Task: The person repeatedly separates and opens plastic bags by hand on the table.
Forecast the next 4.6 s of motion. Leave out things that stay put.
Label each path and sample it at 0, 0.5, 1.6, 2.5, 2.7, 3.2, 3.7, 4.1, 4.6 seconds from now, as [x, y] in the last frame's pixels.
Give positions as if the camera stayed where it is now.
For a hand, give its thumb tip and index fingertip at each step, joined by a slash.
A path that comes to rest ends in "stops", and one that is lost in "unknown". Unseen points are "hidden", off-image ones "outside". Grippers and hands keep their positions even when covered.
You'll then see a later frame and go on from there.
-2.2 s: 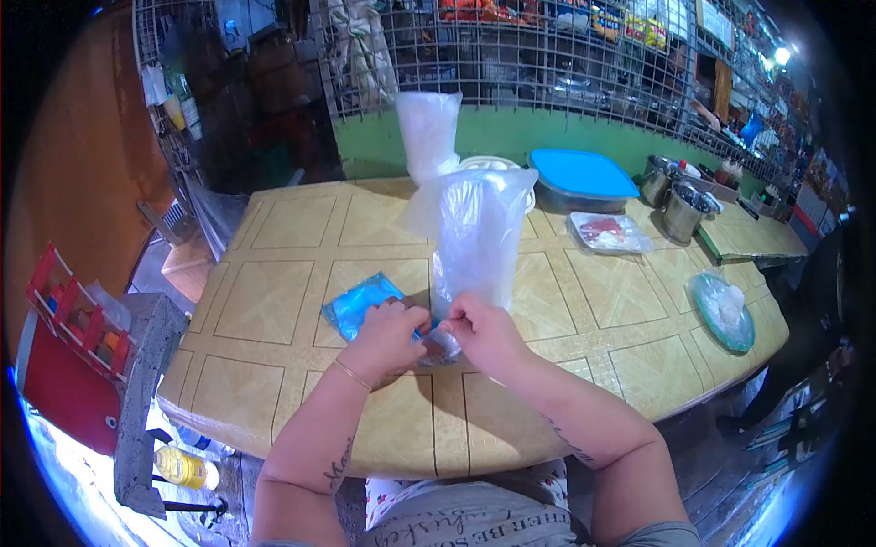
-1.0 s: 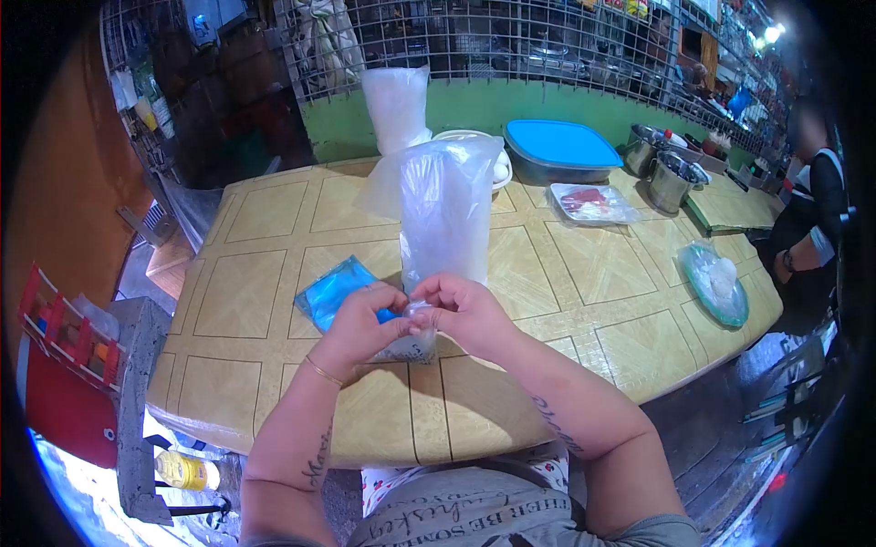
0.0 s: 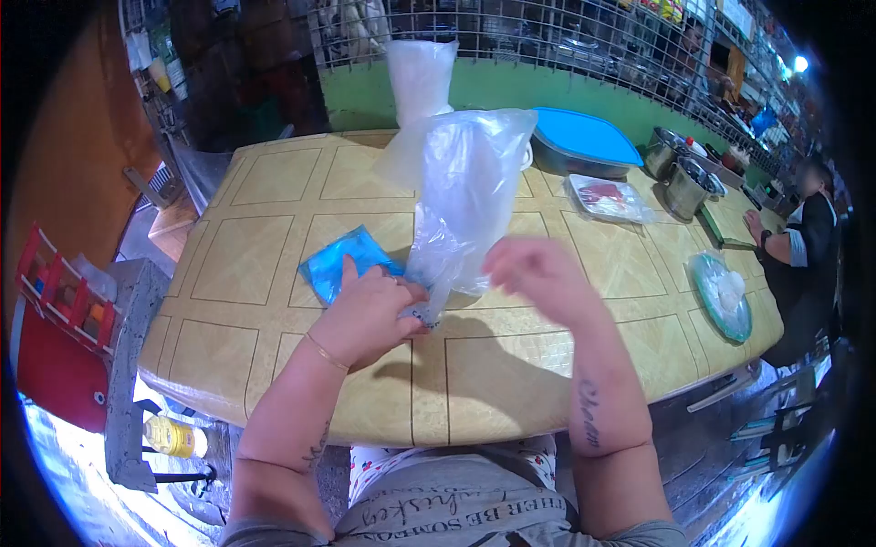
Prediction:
blue packet of plastic bags: [349, 269] [356, 264] [376, 289] stops
clear plastic bag: [452, 280] [526, 258] [433, 252] [435, 263] [455, 282] [463, 294] [436, 298] [429, 137] [452, 176]
left hand: [420, 329]/[418, 302] [414, 331]/[414, 296] [367, 204]/[323, 197] [473, 323]/[465, 285] [455, 294]/[443, 258] [483, 335]/[478, 313] [380, 185]/[415, 139] [368, 118]/[401, 92] [427, 225]/[434, 208]
right hand: [488, 267]/[490, 274] [566, 203]/[554, 193] [502, 253]/[503, 251] [503, 255]/[496, 238] [530, 240]/[520, 223] [514, 321]/[504, 266] [640, 170]/[605, 126] [548, 121]/[539, 99] [495, 244]/[486, 226]

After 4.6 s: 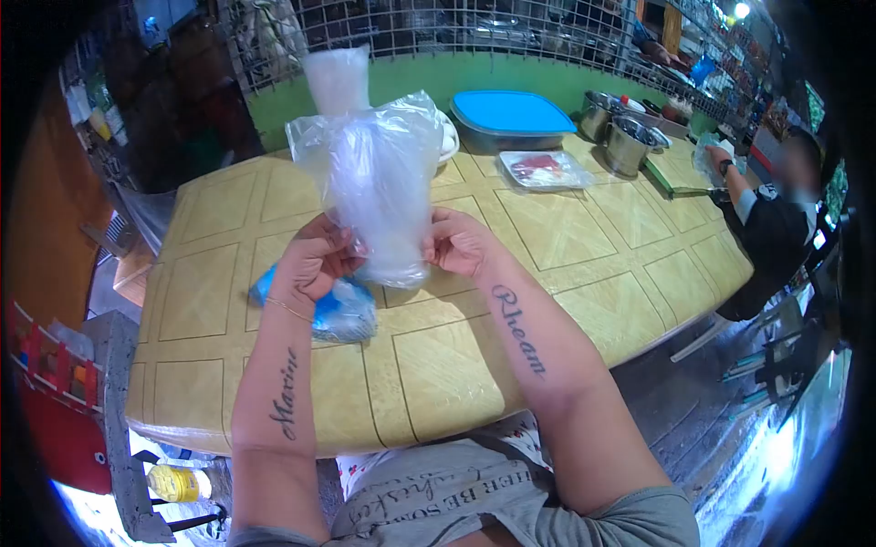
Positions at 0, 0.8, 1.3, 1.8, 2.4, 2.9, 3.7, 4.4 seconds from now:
left hand: [349, 230]/[356, 212] [325, 222]/[310, 196] [270, 531]/[126, 466] unknown
right hand: [423, 235]/[411, 220] [422, 245]/[421, 242] [431, 238]/[430, 238] [473, 174]/[471, 166] [562, 480]/[323, 470] [438, 447]/[322, 365] [390, 457]/[350, 363] [418, 471]/[394, 406]

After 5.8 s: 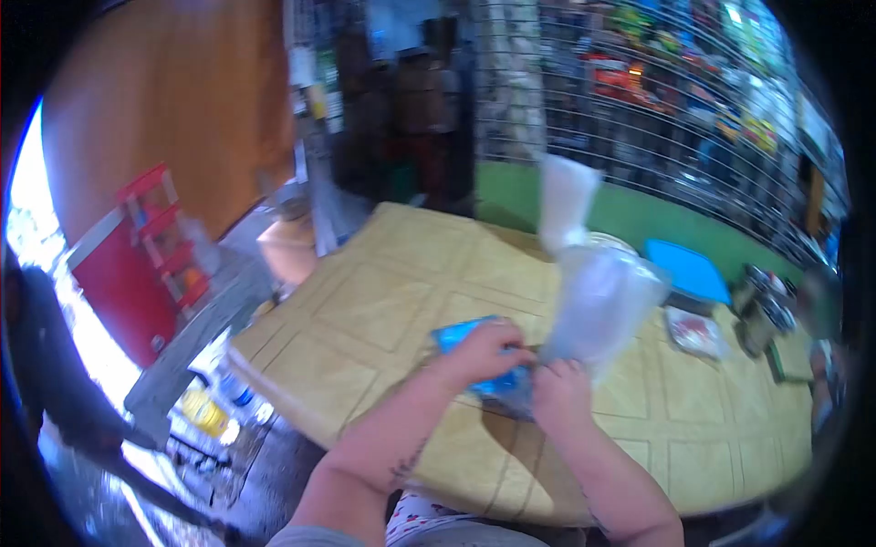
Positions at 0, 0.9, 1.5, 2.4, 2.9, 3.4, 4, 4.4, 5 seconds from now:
blue packet of plastic bags: [490, 369] [509, 369] stops
clear plastic bag: hidden [539, 354] [538, 370] [535, 405] [530, 376] [528, 373] [547, 360] [544, 360] [573, 377]
left hand: [530, 358]/[520, 351] [514, 335]/[512, 327] [503, 326]/[507, 316] [532, 376]/[536, 356] [496, 321]/[494, 317] [484, 309]/[480, 307] [499, 321]/[497, 313] [479, 295]/[463, 284] [527, 341]/[525, 332]
right hand: [536, 377]/[539, 384] [558, 375]/[576, 370] [575, 371]/[584, 351] [541, 386]/[557, 360] [575, 401]/[581, 391] [597, 371]/[596, 367] [615, 350]/[611, 357] [618, 350]/[617, 350] [659, 372]/[658, 360]

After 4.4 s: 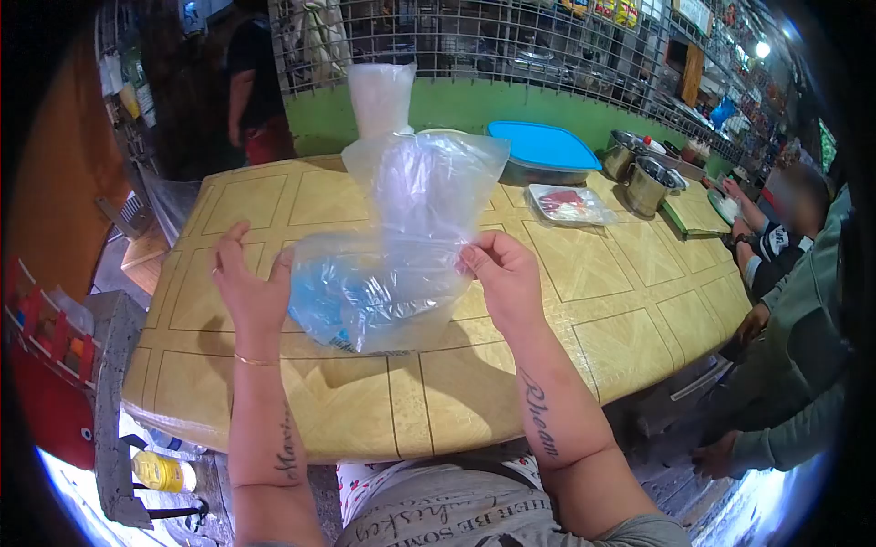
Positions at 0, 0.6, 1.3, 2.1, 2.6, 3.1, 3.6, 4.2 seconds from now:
clear plastic bag: [376, 287] [406, 299] [443, 297] [400, 304] [396, 306] [398, 307] [378, 312] [481, 393]
left hand: [277, 242]/[256, 238] [347, 274]/[340, 265] [440, 304]/[443, 292] [551, 474]/[571, 413] [540, 465]/[561, 410] [546, 463]/[554, 413] [464, 362]/[431, 309] [439, 420]/[431, 386]
right hand: [463, 249]/[463, 249] [517, 266]/[513, 251] [463, 275]/[456, 261] [458, 284]/[458, 290] [449, 287]/[451, 290] [449, 291]/[451, 293] [439, 326]/[454, 321] [508, 333]/[496, 302]

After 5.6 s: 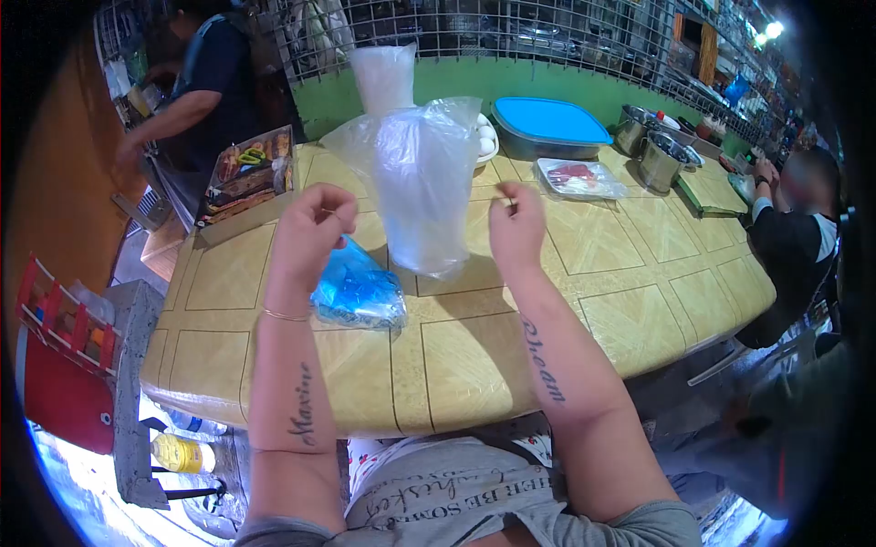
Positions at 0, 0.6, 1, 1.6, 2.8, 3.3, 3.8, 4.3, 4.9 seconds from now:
blue packet of plastic bags: [353, 290] [326, 259] [346, 269] [358, 274] [348, 269] [354, 274] [357, 268] [358, 274] [351, 264]
left hand: [359, 213]/[355, 198] [358, 297]/[364, 281] [359, 294]/[356, 274] [372, 283]/[373, 272] [379, 291]/[374, 272] [378, 290]/[376, 270] [400, 314]/[388, 260] [376, 316]/[385, 273] [375, 293]/[380, 272]
right hand: [499, 207]/[500, 193] [386, 307]/[377, 290] [386, 323]/[390, 321] [380, 323]/[383, 316] [385, 325]/[387, 322] [392, 316]/[396, 318] [384, 313]/[390, 315] [383, 325]/[393, 317] [392, 303]/[397, 301]

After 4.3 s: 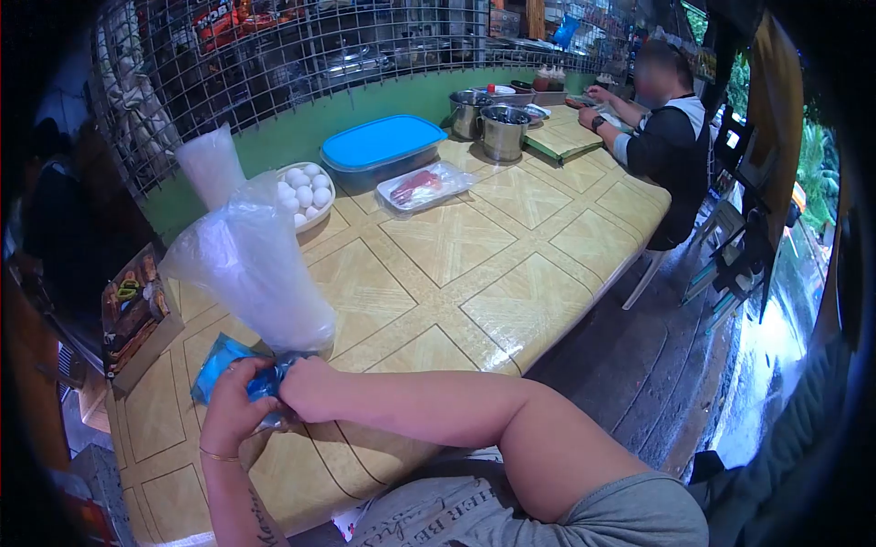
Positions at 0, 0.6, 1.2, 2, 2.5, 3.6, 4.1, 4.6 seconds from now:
blue packet of plastic bags: [246, 376] [235, 370] [218, 376] [222, 377] [216, 380] [228, 397] stops
clear plastic bag: hidden hidden hidden [288, 374] [273, 367] [235, 369] [238, 374] [250, 410]
left hand: [277, 409]/[265, 366] [265, 390]/[260, 368] [283, 396]/[263, 380] [279, 387]/[268, 378] [266, 386]/[259, 377] [148, 356]/[160, 359] [163, 361]/[147, 364] [222, 382]/[218, 380]
right hand: [290, 411]/[297, 400] [286, 390]/[290, 386] [290, 401]/[291, 395] [281, 365]/[282, 352] [274, 317]/[272, 308] [285, 286]/[272, 299] [287, 337]/[288, 325] [274, 370]/[272, 355]

